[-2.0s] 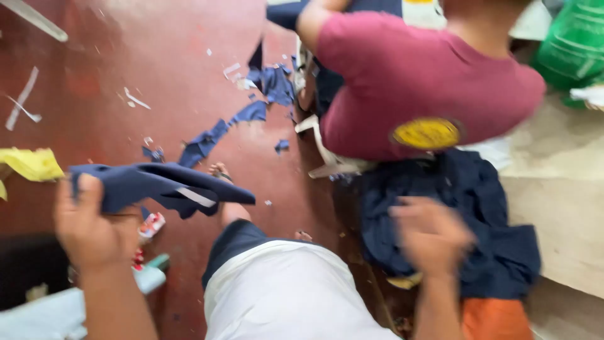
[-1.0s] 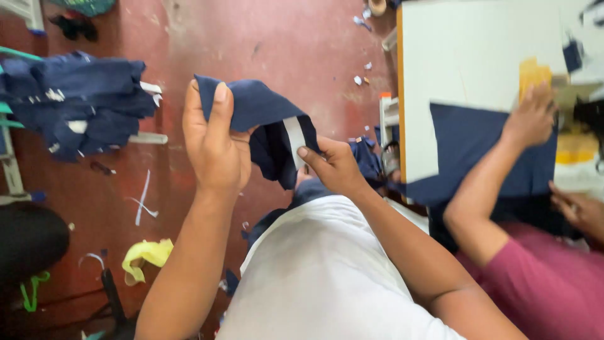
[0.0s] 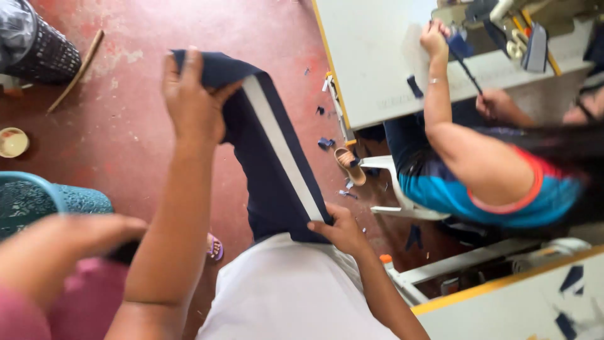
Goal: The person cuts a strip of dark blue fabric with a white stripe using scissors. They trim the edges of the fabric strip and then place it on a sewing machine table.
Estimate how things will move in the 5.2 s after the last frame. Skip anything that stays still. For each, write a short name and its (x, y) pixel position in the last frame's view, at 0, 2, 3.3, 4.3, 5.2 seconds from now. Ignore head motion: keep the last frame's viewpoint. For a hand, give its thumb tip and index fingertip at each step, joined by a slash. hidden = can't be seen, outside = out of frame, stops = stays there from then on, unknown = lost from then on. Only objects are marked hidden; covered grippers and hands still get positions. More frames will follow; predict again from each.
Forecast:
large dark blue fabric piece: (264, 146) outside outside outside outside
left hand: (194, 52)/(189, 49) outside outside outside outside
right hand: (308, 223)/(305, 209) outside outside outside outside

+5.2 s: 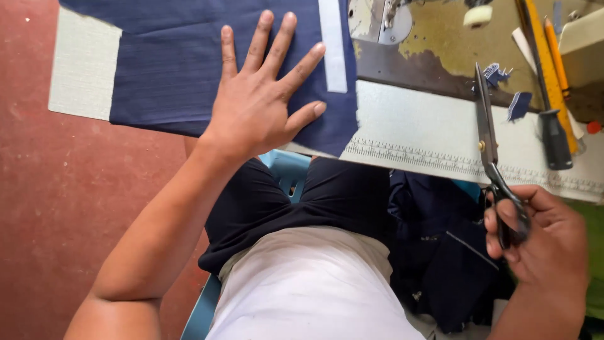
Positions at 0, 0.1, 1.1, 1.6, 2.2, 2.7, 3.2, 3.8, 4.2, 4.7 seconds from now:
large dark blue fabric piece: (208, 66) (204, 77) (217, 84) (214, 81) (221, 75) (230, 68) (227, 69) (227, 64) (229, 51) (227, 44)
black-handled scissors: (488, 151) (459, 180) (371, 209) (366, 193) (366, 187) (367, 173) (364, 155) (361, 143) (362, 123) (357, 105)
left hand: (326, 100)/(324, 39) (338, 101)/(330, 43) (336, 119)/(328, 63) (338, 126)/(329, 69) (343, 138)/(333, 80) (343, 147)/(333, 88) (348, 156)/(336, 97) (348, 170)/(336, 108) (346, 176)/(336, 115) (343, 185)/(337, 122)
right hand: (502, 203)/(497, 199) (502, 244)/(492, 214) (373, 286)/(377, 273) (363, 270)/(370, 253) (362, 263)/(366, 247) (360, 249)/(368, 241) (363, 226)/(369, 223) (356, 210)/(363, 212) (354, 184)/(362, 192) (351, 155)/(363, 172)

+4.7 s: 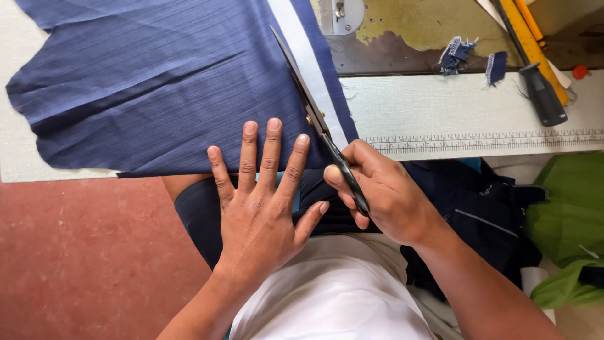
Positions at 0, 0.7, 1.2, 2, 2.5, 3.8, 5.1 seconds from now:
large dark blue fabric piece: (175, 80) (166, 83) (155, 71) (155, 71) (155, 71) (155, 71) (216, 212)
black-handled scissors: (316, 120) (303, 102) (292, 79) (273, 33) (257, 8) outside outside
left hand: (330, 200)/(306, 137) (320, 208)/(303, 148) (328, 212)/(318, 146) (328, 219)/(320, 154) (328, 219)/(320, 155) (323, 225)/(317, 161) (255, 241)/(260, 238)
right hand: (329, 168)/(346, 183) (315, 143)/(329, 162) (299, 110)/(319, 134) (273, 57)/(296, 91) (253, 27)/(287, 61) outside outside

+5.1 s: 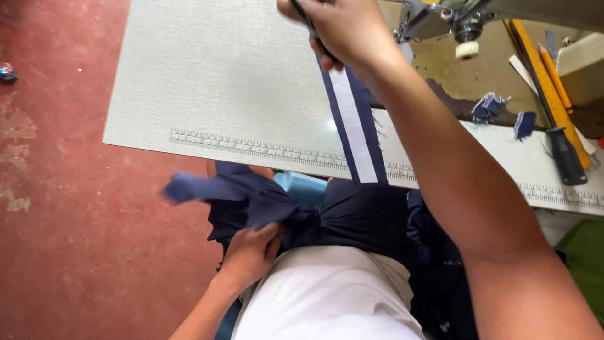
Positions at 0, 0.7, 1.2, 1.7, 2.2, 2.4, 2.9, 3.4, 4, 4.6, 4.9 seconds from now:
dark blue fabric strip with white stripe: (351, 118) (349, 116) (229, 98) (243, 141) (241, 140) (241, 142) (288, 124) (318, 133) (321, 136) (312, 149) (317, 156)
black-handled scissors: (307, 21) (439, 225) (404, 225) (377, 202) (387, 197) (382, 185) (439, 203) (420, 231) (378, 217) (378, 236) (368, 234)
small dark blue fabric offcut: hidden hidden hidden hidden hidden (378, 126) (438, 144) (449, 118) (449, 118) hidden hidden
left hand: (276, 237)/(280, 236) (354, 140)/(365, 117) (294, 107)/(297, 98) (306, 128)/(312, 132) (301, 128)/(310, 132) (302, 129)/(311, 133) (312, 139)/(314, 110) (329, 144)/(314, 116) (321, 135)/(310, 114) (318, 190)/(315, 177) (320, 180)/(301, 190)
right hand: (287, 3)/(297, 26) (474, 290)/(446, 272) (455, 288)/(426, 283) (374, 272)/(384, 260) (376, 257)/(388, 251) (372, 245)/(388, 245) (445, 262)/(438, 257) (442, 298)/(428, 287) (374, 286)/(394, 265) (400, 281)/(391, 289) (374, 283)/(379, 289)

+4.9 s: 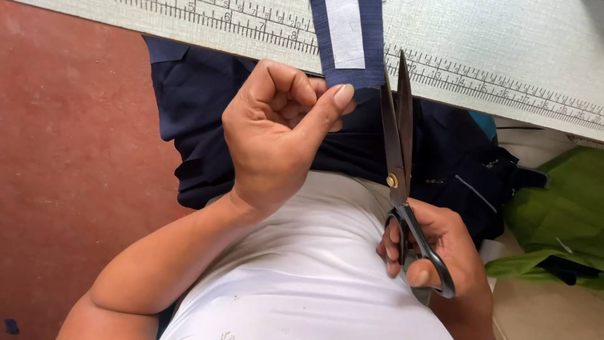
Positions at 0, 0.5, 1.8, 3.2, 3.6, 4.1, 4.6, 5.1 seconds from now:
dark blue fabric strip with white stripe: (347, 40) (329, 50) (373, 48) (373, 50) (372, 56) (370, 52) (360, 35) (366, 58)
left hand: (343, 92)/(305, 107) (344, 108)/(298, 116) (381, 70)/(373, 9) (385, 71)/(380, 10) (380, 77)/(378, 21) (379, 75)/(375, 19) (388, 49)/(376, 6) (389, 85)/outside
right hand: (417, 269)/(395, 247) (411, 274)/(397, 247) (372, 268)/(382, 234) (381, 275)/(390, 241) (377, 267)/(389, 234) (368, 257)/(385, 239) (376, 268)/(388, 242) (381, 280)/(386, 240)

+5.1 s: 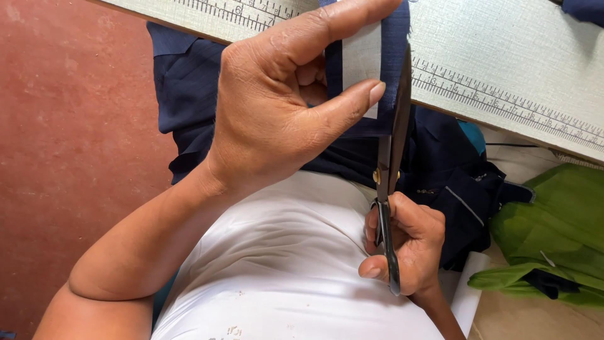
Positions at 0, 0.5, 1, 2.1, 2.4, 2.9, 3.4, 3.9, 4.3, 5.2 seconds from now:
dark blue fabric strip with white stripe: (363, 57) (367, 60) (367, 60) (369, 60) (367, 59) (375, 76) (379, 46) (381, 51) (377, 54) (376, 47)
left hand: (384, 84)/(384, 2) (382, 87)/(391, 6) (380, 88)/(386, 5) (387, 97)/outside (375, 87)/outside (381, 108)/(396, 11) (399, 77)/outside (384, 94)/outside (378, 101)/outside (382, 91)/outside
right hand: (369, 273)/(375, 238) (369, 272)/(375, 239) (363, 266)/(378, 241) (363, 258)/(378, 242) (369, 274)/(378, 240) (369, 267)/(378, 238) (366, 269)/(380, 243) (377, 274)/(379, 236) (369, 270)/(380, 240) (367, 274)/(379, 244)

